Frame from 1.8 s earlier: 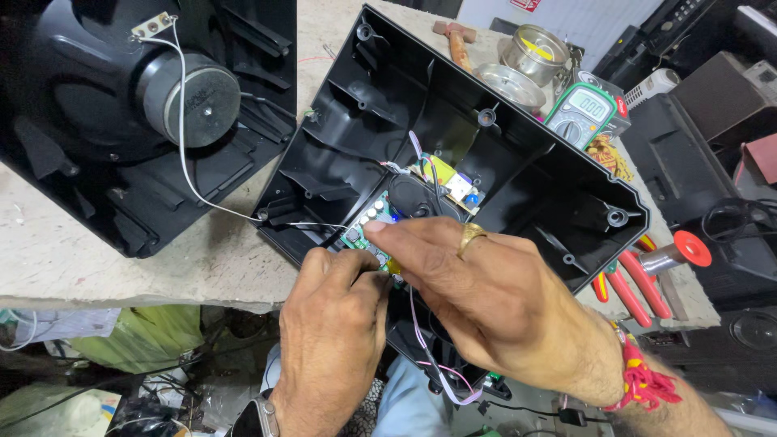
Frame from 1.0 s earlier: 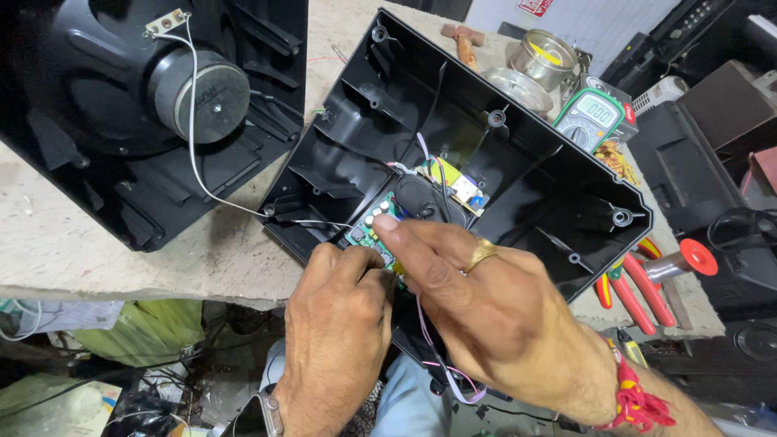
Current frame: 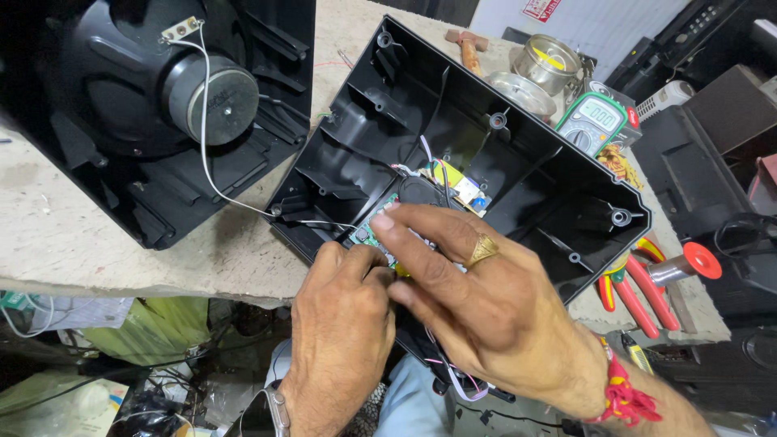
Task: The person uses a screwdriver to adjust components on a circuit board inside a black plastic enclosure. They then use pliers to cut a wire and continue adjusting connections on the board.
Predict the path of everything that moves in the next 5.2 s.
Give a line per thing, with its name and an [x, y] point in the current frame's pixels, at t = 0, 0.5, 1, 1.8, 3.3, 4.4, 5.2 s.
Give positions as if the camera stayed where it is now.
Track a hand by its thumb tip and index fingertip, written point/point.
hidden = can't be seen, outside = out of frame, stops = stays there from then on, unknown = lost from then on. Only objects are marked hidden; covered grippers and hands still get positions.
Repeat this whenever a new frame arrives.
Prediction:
yellow-handled screwdriver: [402, 271] [411, 266] [420, 262] [423, 268] [493, 261] [447, 240] [411, 239]
left hand: [389, 293]/[386, 283] [392, 295]/[389, 290] [394, 293]/[387, 285] [394, 300]/[393, 285] [395, 300]/[393, 284] [371, 318]/[358, 302] [367, 304]/[355, 289]
right hand: [411, 284]/[389, 226] [408, 286]/[383, 233] [419, 284]/[407, 224] [407, 288]/[406, 226] [500, 240]/[526, 217] [458, 219]/[477, 196] [425, 252]/[412, 212]

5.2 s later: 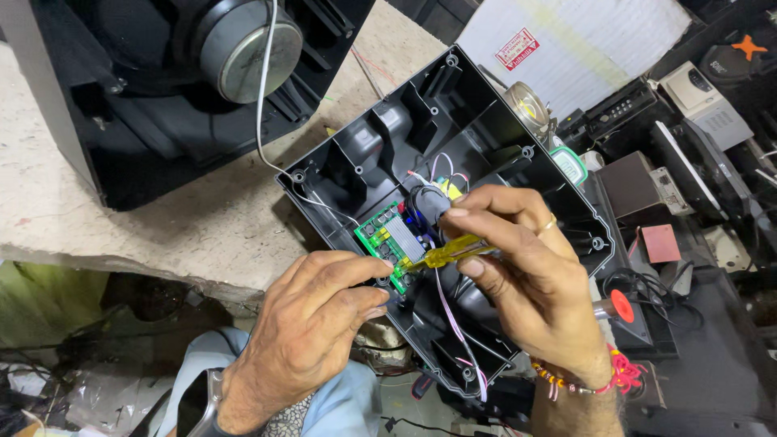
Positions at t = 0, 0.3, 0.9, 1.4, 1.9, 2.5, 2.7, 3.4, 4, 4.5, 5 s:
yellow-handled screwdriver: [452, 251] [450, 255] [456, 245] [450, 240] [459, 235] [461, 241] [462, 247] [460, 239] [461, 244] [459, 251] [462, 239]
right hand: [461, 267]/[461, 226] [450, 273]/[458, 221] [473, 254]/[473, 208] [478, 257]/[481, 205] [490, 229]/[489, 186] [495, 235]/[487, 199] [488, 238]/[486, 206] [500, 238]/[492, 199] [492, 248]/[484, 206] [477, 250]/[481, 213] [470, 251]/[479, 195]

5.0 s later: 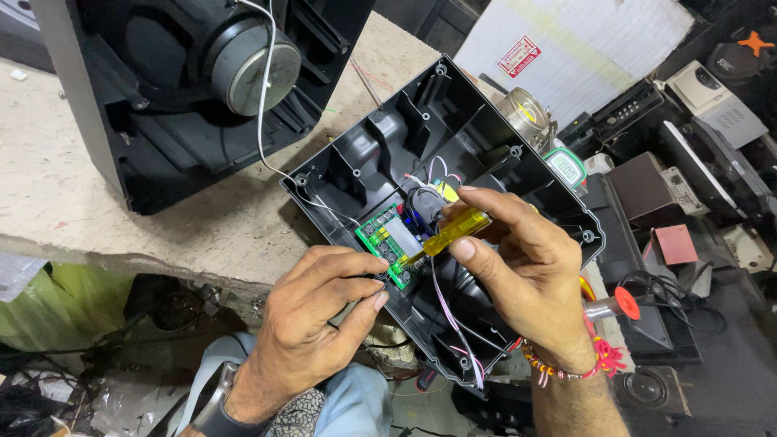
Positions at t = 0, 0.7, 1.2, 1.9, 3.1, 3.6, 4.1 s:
yellow-handled screwdriver: [449, 234] [472, 232] [531, 278] [452, 294] [534, 317] [554, 325] [587, 319]
thin blue and black wire pair: [358, 303] [361, 301] [388, 290] [393, 284] [308, 263] hidden hidden
left hand: [383, 298]/[376, 285] [385, 300]/[377, 290] [399, 298]/[389, 286] [399, 295]/[389, 287] [326, 271]/[311, 270] unknown
right hand: [457, 245]/[463, 193] [488, 229]/[510, 183] [492, 278]/[515, 232] [427, 289]/[453, 267] [519, 344]/[540, 339] [536, 346]/[553, 333] [632, 306]/[637, 298]

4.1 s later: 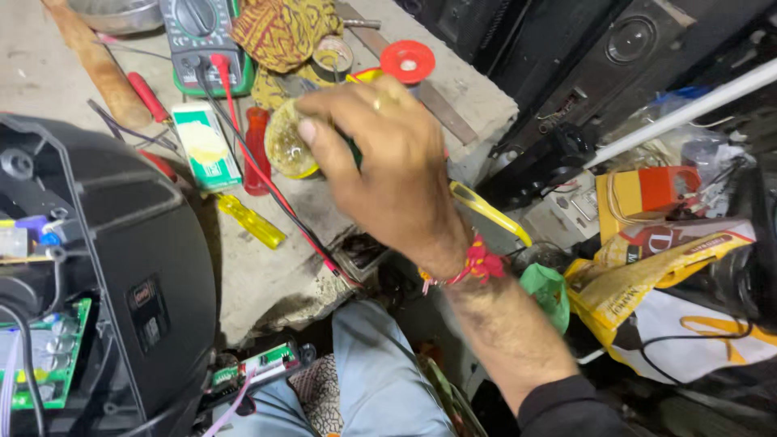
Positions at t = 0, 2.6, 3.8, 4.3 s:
left hand: [60, 269]/[38, 281] outside outside outside
right hand: [298, 122]/[293, 106] outside outside outside

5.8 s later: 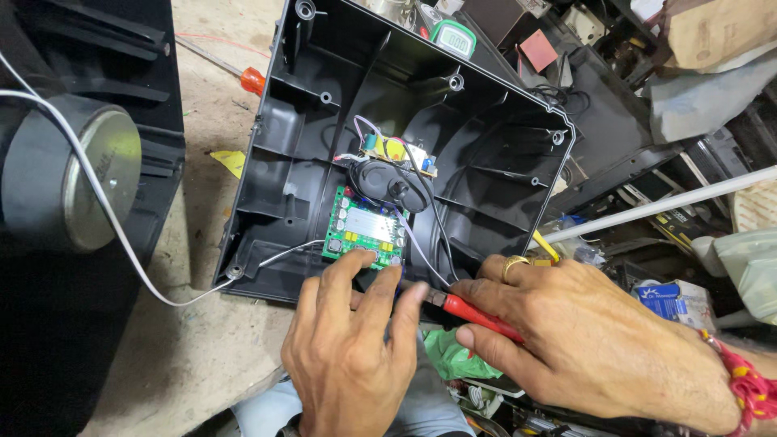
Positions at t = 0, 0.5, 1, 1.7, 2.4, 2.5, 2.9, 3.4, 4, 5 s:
red-handled needle-nose pliers: [464, 310] [463, 294] [464, 281] [471, 273] [469, 278] [469, 278] [466, 281] [460, 286] [460, 294] [452, 303]
left hand: [419, 291]/[395, 268] [388, 310]/[380, 296] [391, 314]/[386, 301] [390, 312]/[387, 299] [390, 309]/[385, 297] [390, 311]/[387, 298] [390, 311]/[388, 297] [390, 311]/[385, 296] [390, 306]/[384, 290] [384, 310]/[377, 297]
right hand: [468, 340]/[461, 295] [471, 322]/[488, 313] [474, 294]/[475, 305] [468, 272]/[474, 293] [471, 277]/[479, 309] [470, 276]/[494, 313] [469, 284]/[467, 305] [471, 299]/[472, 297] [489, 323]/[468, 302] [492, 342]/[507, 325]

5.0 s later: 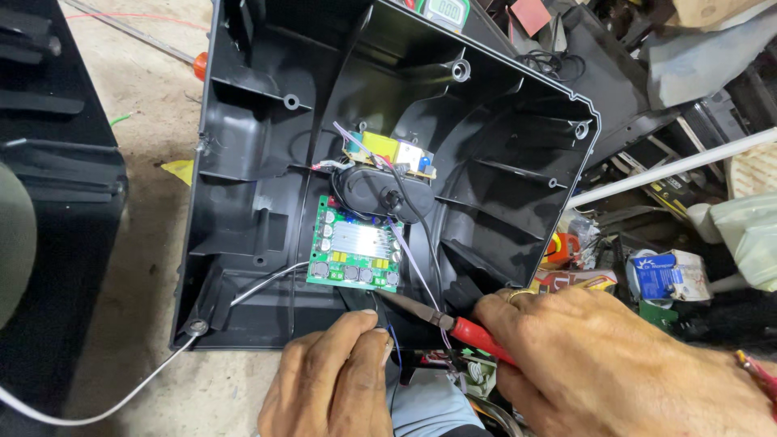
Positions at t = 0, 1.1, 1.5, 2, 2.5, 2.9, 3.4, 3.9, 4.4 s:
red-handled needle-nose pliers: [461, 329] [476, 331] [475, 342] [468, 334] [463, 333] [464, 338] [466, 337] [625, 349] [573, 241]
left hand: [385, 344]/[376, 334] [385, 338]/[379, 334] [386, 341]/[380, 337] [390, 339]/[382, 333] [388, 340]/[383, 335] [390, 340]/[382, 333] [387, 341]/[382, 329] [385, 339]/[381, 331] [323, 310]/[320, 306]
right hand: [510, 376]/[526, 354] [522, 378]/[532, 367] [490, 385]/[532, 394] [472, 373]/[519, 380] [478, 371]/[518, 371] [477, 368]/[512, 357] [496, 384]/[505, 364] [682, 406]/[618, 350] [577, 269]/[580, 238]

